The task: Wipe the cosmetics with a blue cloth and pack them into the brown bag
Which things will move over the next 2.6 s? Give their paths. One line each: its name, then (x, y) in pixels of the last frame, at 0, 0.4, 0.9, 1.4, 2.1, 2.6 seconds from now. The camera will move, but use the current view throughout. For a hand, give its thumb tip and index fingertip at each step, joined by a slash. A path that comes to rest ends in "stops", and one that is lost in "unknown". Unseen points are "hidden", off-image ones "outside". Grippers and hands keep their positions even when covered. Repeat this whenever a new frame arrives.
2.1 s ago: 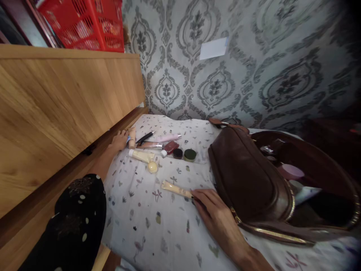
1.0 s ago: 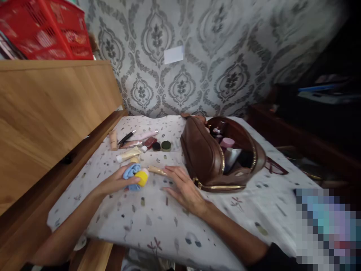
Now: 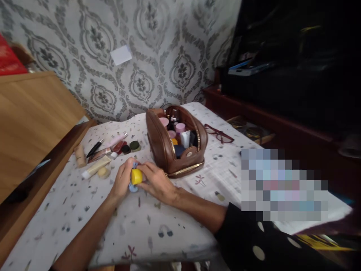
small jar with yellow lid: (137, 176) (140, 170) (137, 170) stops
left hand: (132, 158)/(138, 167) (133, 166)/(138, 159) (134, 174)/(136, 163) (133, 172)/(134, 171) (132, 172)/(135, 163) (132, 173)/(137, 163)
right hand: (136, 185)/(134, 171) (137, 178)/(137, 165) (137, 179)/(135, 164) (137, 179)/(138, 171) (134, 176)/(136, 166) (136, 168)/(138, 167)

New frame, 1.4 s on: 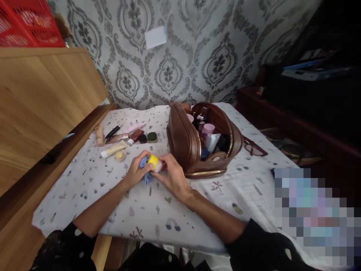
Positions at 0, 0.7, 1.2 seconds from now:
left hand: (153, 163)/(151, 162) (151, 162)/(154, 154) (152, 164)/(156, 155)
right hand: (153, 170)/(156, 162) (151, 167)/(154, 157) (156, 160)/(156, 158)

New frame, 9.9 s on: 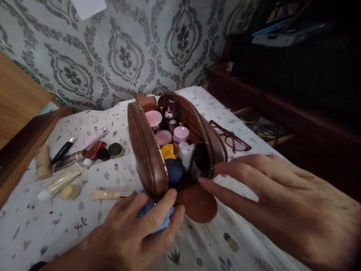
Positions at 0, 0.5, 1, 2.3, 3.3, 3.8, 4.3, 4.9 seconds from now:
blue cloth: (157, 216) (152, 207) (110, 196) (95, 194) (96, 193) (92, 196) (94, 197) (97, 196)
slim beige tube with silver cap: (110, 195) (110, 195) (110, 195) (95, 205) (95, 205) (97, 202) (95, 205) (96, 208)
brown leather cosmetics bag: (176, 151) (180, 149) (167, 151) stops
left hand: (164, 224)/(181, 209) (168, 230)/(180, 212) (113, 202)/(118, 185) (96, 195)/(101, 189) (95, 195)/(97, 191) (92, 196)/(95, 193) (92, 196)/(96, 193) (94, 195)/(97, 191)

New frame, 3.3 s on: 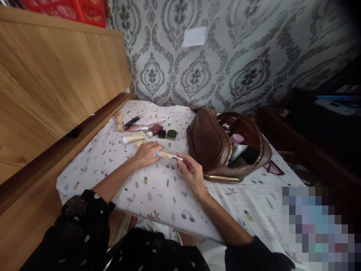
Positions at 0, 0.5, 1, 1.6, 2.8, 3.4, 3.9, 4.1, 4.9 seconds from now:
blue cloth: (157, 154) (155, 153) (156, 154) (158, 155) (166, 157) (155, 150) (169, 162) (164, 161) (168, 156)
slim beige tube with silver cap: (169, 156) (167, 155) (167, 156) (168, 158) (174, 160) (167, 153) (167, 150) (165, 152) (171, 145)
left hand: (156, 154)/(158, 153) (155, 153)/(158, 152) (155, 153)/(158, 153) (157, 153)/(158, 153) (163, 154)/(166, 155) (157, 147)/(160, 139) (179, 153)/(175, 154) (170, 142)/(169, 150) (179, 156)/(176, 163)
right hand: (177, 160)/(175, 156) (177, 161)/(178, 155) (176, 161)/(178, 156) (177, 160)/(178, 165) (177, 162)/(178, 161) (175, 163)/(174, 160) (173, 165)/(171, 165) (171, 167)/(170, 167) (173, 162)/(172, 166)

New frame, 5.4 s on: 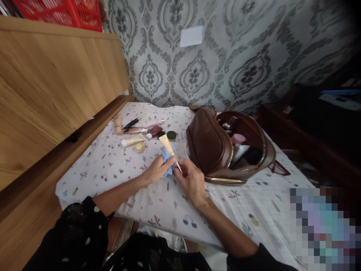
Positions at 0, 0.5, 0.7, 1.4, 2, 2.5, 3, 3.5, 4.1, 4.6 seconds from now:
blue cloth: (167, 161) (157, 149) (163, 156) (167, 166) (234, 180) (239, 192) (242, 186) (240, 190) (239, 173) (238, 175)
slim beige tube with silver cap: (169, 149) (167, 152) (171, 148) (173, 148) (281, 152) (266, 158) (254, 163) (246, 160) (243, 157) (243, 157)
brown leather cosmetics bag: (229, 146) (229, 146) (229, 146) (229, 146) (229, 146) (234, 147) (234, 145) (232, 146) (239, 143) (237, 146)
left hand: (177, 157)/(173, 166) (162, 138)/(161, 145) (169, 149)/(173, 153) (179, 171)/(173, 170) (230, 182)/(249, 165) (219, 188)/(242, 174) (235, 182)/(240, 174) (230, 185)/(239, 173) (223, 166)/(245, 157) (228, 169)/(245, 159)
right hand: (175, 167)/(179, 172) (171, 168)/(174, 172) (172, 165)/(172, 171) (178, 165)/(178, 158) (288, 180)/(280, 174) unknown

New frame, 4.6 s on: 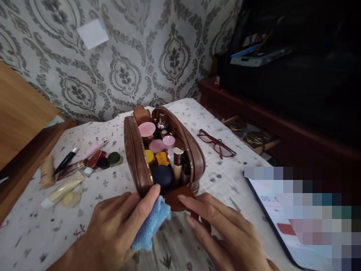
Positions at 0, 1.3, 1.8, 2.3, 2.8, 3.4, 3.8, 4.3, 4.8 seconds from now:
blue cloth: (151, 224) (84, 166) (70, 233) (112, 226) (101, 202) (91, 206) (90, 208) (93, 208) (90, 210)
dark red bottle with white cap: (94, 160) (94, 155) (105, 212) (123, 222) (116, 206) (113, 202) (109, 202) (109, 212) (109, 205)
left hand: (142, 215)/(160, 185) (89, 169)/(82, 168) (70, 212)/(77, 199) (103, 232)/(111, 229) (97, 194)/(101, 199) (89, 190)/(83, 207) (89, 193)/(88, 205) (94, 216)/(105, 201) (87, 191)/(89, 205)
right hand: (193, 217)/(179, 198) (109, 222)/(103, 216) (104, 230)/(104, 199) (114, 230)/(111, 195) (118, 221)/(113, 194) (114, 217)/(112, 204) (104, 219)/(106, 199) (103, 224)/(107, 215) (105, 223)/(110, 207)

